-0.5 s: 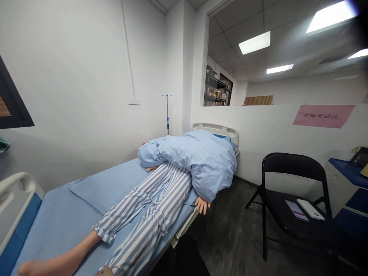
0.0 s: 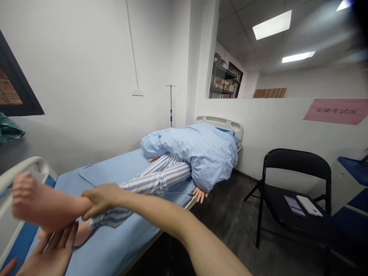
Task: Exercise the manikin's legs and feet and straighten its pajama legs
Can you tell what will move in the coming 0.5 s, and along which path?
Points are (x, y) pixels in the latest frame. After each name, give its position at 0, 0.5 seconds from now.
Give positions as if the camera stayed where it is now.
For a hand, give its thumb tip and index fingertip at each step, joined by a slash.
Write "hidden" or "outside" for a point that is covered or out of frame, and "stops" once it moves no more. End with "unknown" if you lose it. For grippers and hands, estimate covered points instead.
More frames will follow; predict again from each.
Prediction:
manikin's left leg in striped pajamas: (124, 198) (164, 143)
right hand: (84, 222)/(89, 206) (146, 121)/(144, 122)

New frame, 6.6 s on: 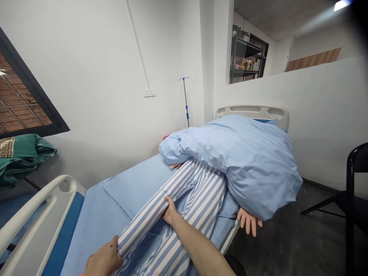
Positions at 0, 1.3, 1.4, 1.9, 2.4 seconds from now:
manikin's right leg in striped pajamas: (155, 205) (168, 165) (168, 165) (157, 196) (160, 205)
left hand: (112, 257)/(119, 242) (161, 216)/(160, 211) (159, 216)/(158, 213) (119, 255)/(120, 240) (116, 269)/(121, 249)
right hand: (165, 198)/(160, 200) (175, 158)/(175, 159) (176, 159)/(176, 160) (168, 189)/(163, 191) (169, 198)/(165, 200)

